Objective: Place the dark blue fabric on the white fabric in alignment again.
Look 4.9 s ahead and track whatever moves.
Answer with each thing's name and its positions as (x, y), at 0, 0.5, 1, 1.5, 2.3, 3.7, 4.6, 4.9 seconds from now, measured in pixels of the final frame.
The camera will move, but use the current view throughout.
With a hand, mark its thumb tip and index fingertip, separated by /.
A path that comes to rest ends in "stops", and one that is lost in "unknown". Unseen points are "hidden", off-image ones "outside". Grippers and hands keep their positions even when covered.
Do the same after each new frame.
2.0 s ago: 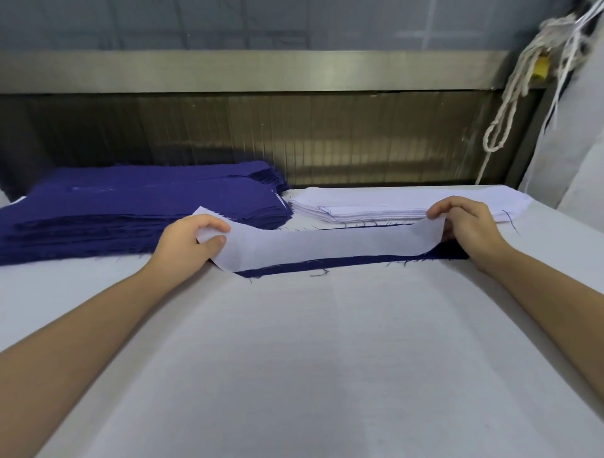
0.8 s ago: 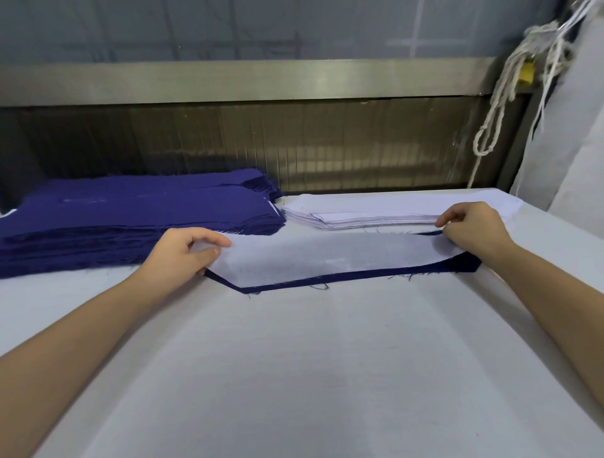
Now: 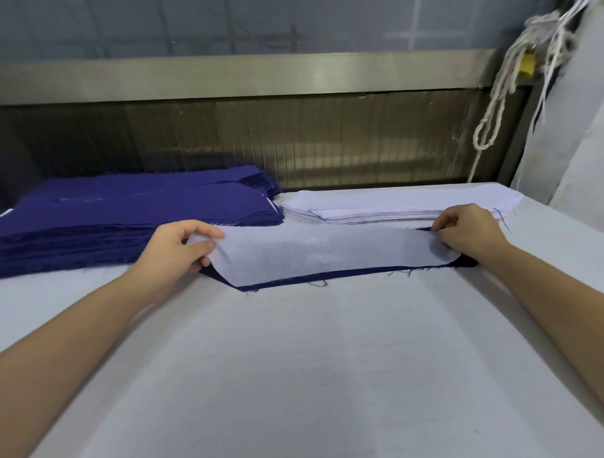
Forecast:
white fabric strip: (330, 248) (332, 254) (333, 256) (336, 255) (341, 259) stops
white fabric strip: hidden hidden hidden hidden hidden (391, 196) (351, 203) (335, 228)
left hand: (207, 244)/(220, 238) (218, 254)/(231, 248) (222, 262)/(230, 248) (224, 261)/(232, 248) (222, 241)/(230, 236) (289, 206)/(291, 181) (247, 216)/(260, 197) (235, 232)/(242, 212)
right hand: (446, 231)/(433, 233) (447, 230)/(435, 233) (452, 230)/(435, 233) (456, 228)/(438, 230) (410, 212)/(401, 200) (327, 185)/(323, 192) (391, 208)/(378, 202) (424, 212)/(414, 212)

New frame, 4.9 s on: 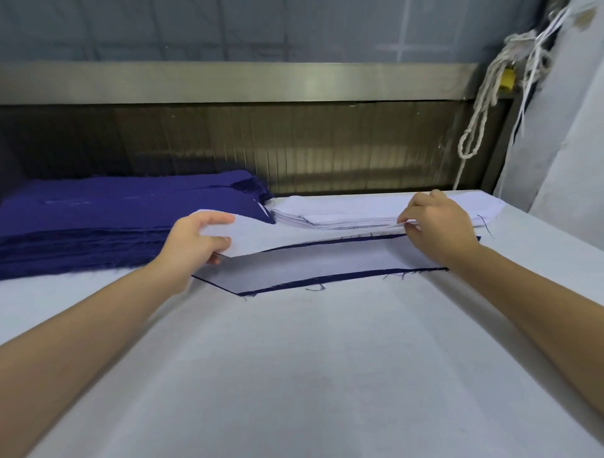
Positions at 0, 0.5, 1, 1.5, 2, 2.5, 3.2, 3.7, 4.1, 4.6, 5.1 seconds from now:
white fabric strip: (326, 233) (320, 255) (327, 256) (328, 255) (334, 258) stops
left hand: (227, 237)/(234, 217) (215, 242)/(223, 228) (217, 251)/(226, 238) (220, 255)/(230, 245) (227, 262)/(234, 254) (222, 262)/(231, 251) (224, 266)/(233, 255) (220, 265)/(232, 255) (215, 267)/(232, 255) (211, 266)/(229, 253) (216, 259)/(227, 252)
right hand: (411, 218)/(402, 218) (437, 233)/(416, 222) (446, 212)/(427, 216) (434, 235)/(419, 225) (438, 237)/(424, 239) (448, 226)/(427, 225) (447, 239)/(427, 236) (451, 235)/(430, 233) (444, 240)/(427, 242) (446, 236)/(430, 242) (429, 232)/(417, 232)

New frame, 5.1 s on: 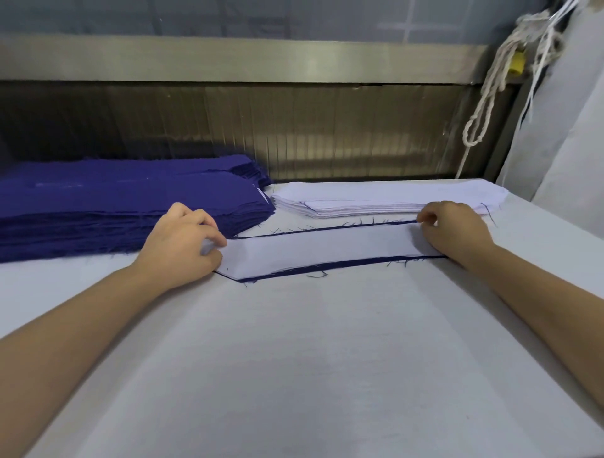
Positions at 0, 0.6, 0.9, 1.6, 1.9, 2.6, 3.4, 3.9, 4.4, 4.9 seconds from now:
white fabric strip: (338, 245) (329, 258) stops
dark blue fabric strip: hidden (136, 170) (133, 167) (127, 168) (129, 169) (148, 157) (266, 177) (305, 211) (320, 231) (325, 236)
left hand: (215, 245)/(226, 238) (221, 178)/(219, 169) (221, 175)/(219, 166) (198, 163)/(198, 156) (196, 165)/(196, 158) (146, 160)/(146, 142) (190, 154)/(193, 150) (216, 188)/(215, 194) (205, 205)/(218, 194) (217, 226)/(232, 210)
right hand: (432, 220)/(421, 220) (270, 178)/(258, 172) (245, 160)/(233, 149) (225, 156)/(225, 159) (223, 157)/(222, 157) (221, 141)/(217, 144) (372, 174)/(362, 191) (424, 194)/(421, 207) (454, 214)/(429, 206) (449, 212)/(430, 210)

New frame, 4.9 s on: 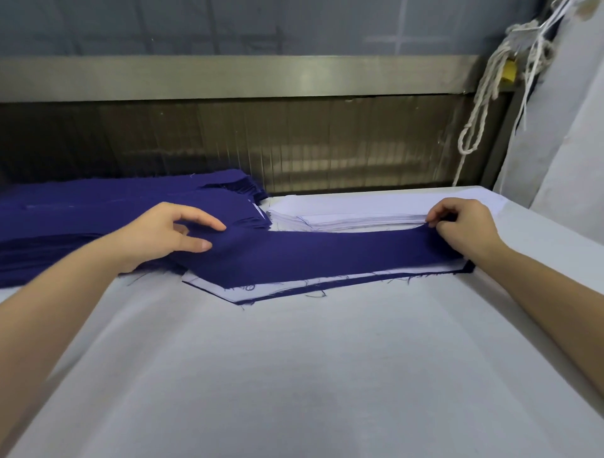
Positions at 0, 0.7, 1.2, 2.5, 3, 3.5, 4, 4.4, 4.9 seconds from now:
dark blue fabric strip: (321, 254) (327, 256) (330, 260) (329, 263) (329, 263) (327, 264) (326, 265) (327, 264) (322, 254)
left hand: (211, 245)/(226, 229) (221, 248)/(227, 239) (218, 263)/(231, 251) (209, 273)/(230, 258) (220, 279)/(235, 254) (219, 282)/(233, 250) (216, 285)/(222, 256) (220, 284)/(226, 271) (215, 253)/(220, 241)
right hand: (447, 223)/(428, 221) (458, 223)/(437, 223) (461, 225)/(442, 226) (458, 235)/(441, 235) (448, 233)/(440, 220) (432, 229)/(441, 217) (434, 228)/(435, 224) stops

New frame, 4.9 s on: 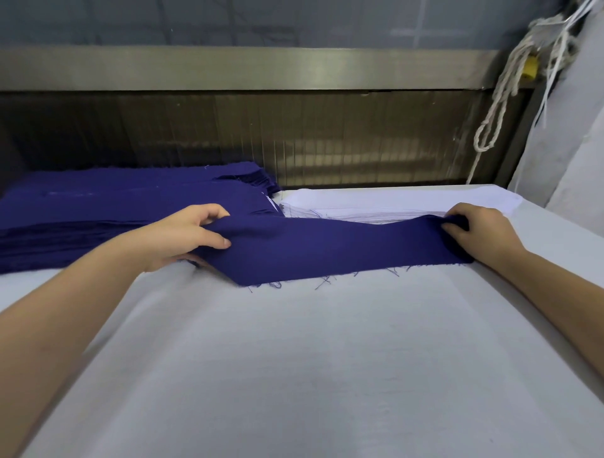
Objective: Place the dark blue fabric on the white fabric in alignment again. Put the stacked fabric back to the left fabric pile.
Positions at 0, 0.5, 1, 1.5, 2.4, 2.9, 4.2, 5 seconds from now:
dark blue fabric strip: (335, 247) (337, 251) (341, 251) (339, 251) (332, 243) (285, 208) (144, 177) (112, 175)
left hand: (231, 243)/(236, 231) (234, 234)/(234, 204) (247, 240)/(247, 195) (247, 237)/(250, 220) (221, 212)/(223, 204) (154, 177)/(151, 176) (17, 191)/(17, 171) (185, 173)/(183, 171)
right hand: (446, 223)/(447, 217) (447, 224)/(448, 218) (449, 226)/(448, 220) (454, 230)/(447, 220) (454, 223)/(450, 218) (397, 205)/(401, 207) (258, 181)/(257, 168) (227, 161)/(229, 165)

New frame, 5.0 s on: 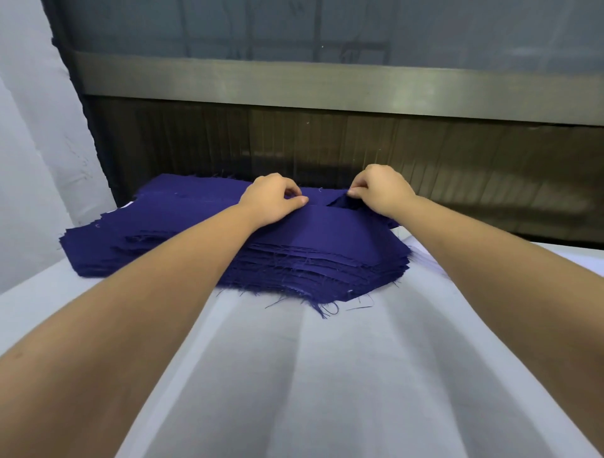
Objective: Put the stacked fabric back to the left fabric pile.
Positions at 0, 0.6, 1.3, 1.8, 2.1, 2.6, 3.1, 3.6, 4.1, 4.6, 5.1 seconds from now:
dark blue fabric strip: hidden (290, 181) (392, 247) (403, 268) (423, 280) (448, 308) (462, 305) (481, 319) (514, 323) (522, 330) (527, 332)
left hand: (306, 196)/(300, 193) (277, 172)/(280, 168) (383, 251)/(376, 249) (361, 269)/(367, 255) (386, 281)/(377, 281) (446, 330)/(438, 325) (399, 297)/(407, 277) (423, 321)/(430, 301) (467, 330)/(460, 305) (468, 331)/(463, 305) (451, 247)/(446, 227)
right hand: (351, 188)/(349, 193) (380, 160)/(371, 165) (523, 281)/(511, 274) (568, 311)/(549, 311) (566, 284)/(591, 319) (547, 313)/(517, 298) (547, 293)/(575, 316) (551, 303)/(577, 300) (490, 259)/(480, 241) (493, 261)/(479, 265) (479, 250)/(478, 253)

